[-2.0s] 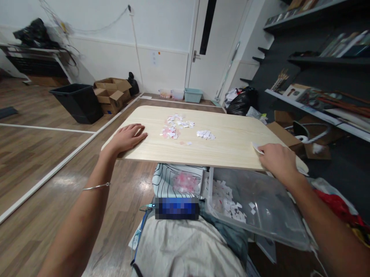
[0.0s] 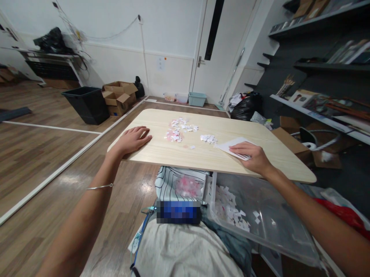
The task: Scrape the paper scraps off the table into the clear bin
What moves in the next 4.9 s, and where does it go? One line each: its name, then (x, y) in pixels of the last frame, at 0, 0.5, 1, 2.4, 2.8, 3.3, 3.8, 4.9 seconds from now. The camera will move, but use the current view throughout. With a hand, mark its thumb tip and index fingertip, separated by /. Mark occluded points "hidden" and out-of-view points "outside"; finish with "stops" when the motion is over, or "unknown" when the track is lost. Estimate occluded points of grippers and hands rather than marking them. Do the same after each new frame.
white scraper card: (234, 148) (235, 150) (236, 145) (231, 151) (236, 159) (256, 159) hidden (236, 136)
right hand: (233, 155)/(229, 154) (236, 157)/(231, 157) (241, 150)/(235, 147) (234, 154)/(234, 155) (241, 160)/(239, 161) (256, 153)/(257, 157) unknown

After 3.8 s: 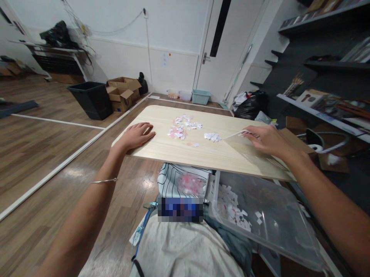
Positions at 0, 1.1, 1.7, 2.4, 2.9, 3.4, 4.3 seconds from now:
white scraper card: hidden (241, 134) (235, 135) (239, 143) (243, 155) (240, 147) (237, 133)

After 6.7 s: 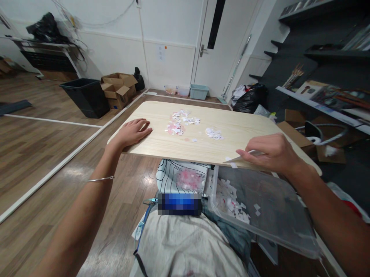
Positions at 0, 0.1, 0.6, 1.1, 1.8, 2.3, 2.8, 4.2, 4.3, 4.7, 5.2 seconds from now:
white scraper card: (244, 155) (246, 160) (242, 138) (242, 141) (238, 144) (229, 135) (242, 150) (238, 142) (240, 144) (233, 140) (236, 146)
right hand: (236, 149)/(251, 159) (237, 154)/(255, 164) (234, 127)/(246, 137) (232, 133)/(245, 141) (228, 136)/(241, 145) (220, 128)/(230, 135) (233, 143)/(246, 149) (228, 132)/(243, 139) (229, 133)/(244, 140) (221, 134)/(232, 143) (228, 138)/(241, 146)

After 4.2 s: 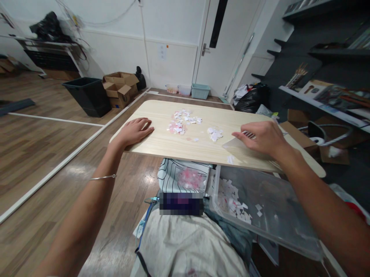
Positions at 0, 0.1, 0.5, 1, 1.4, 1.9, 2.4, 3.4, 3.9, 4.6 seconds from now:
white scraper card: (240, 142) (242, 144) (235, 139) (238, 146) (229, 144) (221, 140) (240, 148) (238, 151) (249, 159) (256, 167)
right hand: (230, 132)/(245, 139) (231, 133)/(246, 140) (223, 134)/(234, 143) (230, 138)/(243, 146) (216, 135)/(228, 141) (210, 131)/(220, 137) (230, 136)/(244, 144) (226, 139)/(237, 146) (239, 145)/(257, 153) (249, 155)/(265, 165)

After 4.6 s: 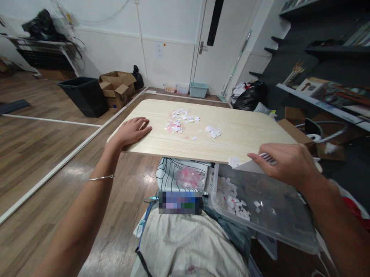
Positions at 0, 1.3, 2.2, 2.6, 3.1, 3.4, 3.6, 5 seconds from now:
white scraper card: (254, 164) (261, 159) (244, 140) (234, 134) (243, 146) (234, 142) (236, 145) (232, 147)
right hand: (248, 153)/(264, 162) (256, 142)/(268, 154) (238, 129)/(248, 138) (224, 126)/(231, 133) (235, 130)/(247, 137) (226, 130)/(237, 138) (227, 132)/(238, 139) (220, 135)/(231, 142)

